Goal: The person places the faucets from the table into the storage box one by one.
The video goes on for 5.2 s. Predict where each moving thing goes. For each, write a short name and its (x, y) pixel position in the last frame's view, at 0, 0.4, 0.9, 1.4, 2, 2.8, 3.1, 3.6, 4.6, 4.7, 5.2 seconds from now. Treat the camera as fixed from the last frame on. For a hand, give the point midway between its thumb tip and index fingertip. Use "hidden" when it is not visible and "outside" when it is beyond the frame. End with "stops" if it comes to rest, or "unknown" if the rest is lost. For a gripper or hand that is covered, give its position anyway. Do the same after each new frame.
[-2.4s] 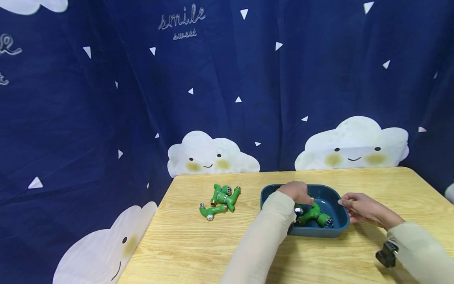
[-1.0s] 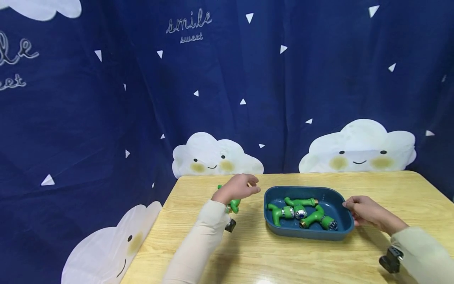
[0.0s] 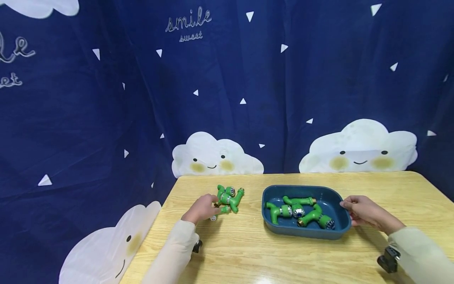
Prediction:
left hand: (222, 206) (218, 213) (220, 214) (222, 213) (224, 213) (223, 213) (223, 213) (221, 215) (215, 217) stops

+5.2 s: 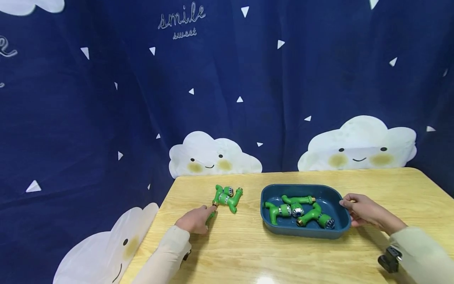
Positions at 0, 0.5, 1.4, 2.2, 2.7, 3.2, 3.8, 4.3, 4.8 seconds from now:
slim green faucet: (211, 216) (210, 212) (217, 207) (233, 202) (244, 197) (263, 198) hidden hidden (286, 199)
left hand: (212, 218) (214, 216) (224, 205) (240, 202) (252, 199) (270, 200) (282, 202) (289, 203) (291, 200)

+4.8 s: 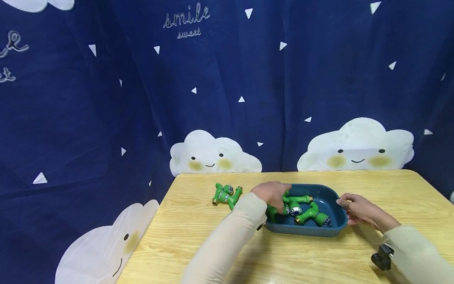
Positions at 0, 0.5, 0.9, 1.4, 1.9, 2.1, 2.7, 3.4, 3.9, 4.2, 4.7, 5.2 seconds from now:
slim green faucet: (285, 197) hidden hidden hidden (292, 217) (292, 216) stops
left hand: (290, 199) (298, 207) (298, 208) (298, 210) (297, 206) (298, 207) (298, 205) (286, 201) (277, 193) (267, 191) (251, 191) (242, 186)

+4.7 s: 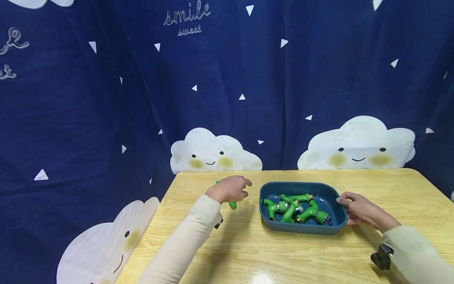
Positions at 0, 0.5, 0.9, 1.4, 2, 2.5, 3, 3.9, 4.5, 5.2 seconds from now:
slim green faucet: (233, 205) (233, 205) (233, 205) (233, 205) (233, 205) (236, 192) (237, 196) (237, 203) (236, 206) (239, 207)
left hand: (251, 189) (242, 184) (235, 176) (233, 181) (230, 189) (235, 193) (235, 199) (234, 202) (235, 206) (241, 203)

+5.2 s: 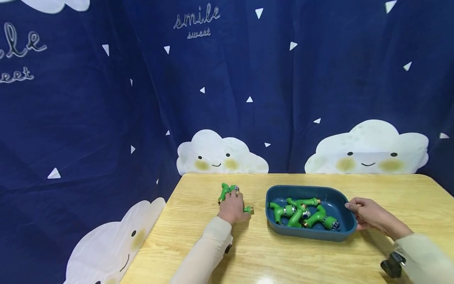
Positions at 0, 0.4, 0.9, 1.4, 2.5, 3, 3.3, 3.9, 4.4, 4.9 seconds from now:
slim green faucet: (246, 210) (249, 208) (250, 210) (247, 211) hidden hidden (245, 210) (247, 203) (249, 198) (257, 197)
left hand: (247, 205) (248, 203) (248, 202) (244, 203) (245, 205) (247, 204) (246, 200) (248, 198) (250, 192) (260, 190)

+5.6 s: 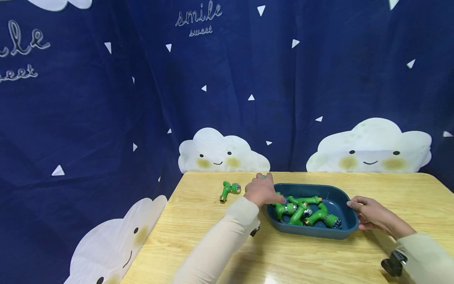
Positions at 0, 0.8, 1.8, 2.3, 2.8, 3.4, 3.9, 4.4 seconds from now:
left hand: (279, 189) (293, 193) (301, 196) stops

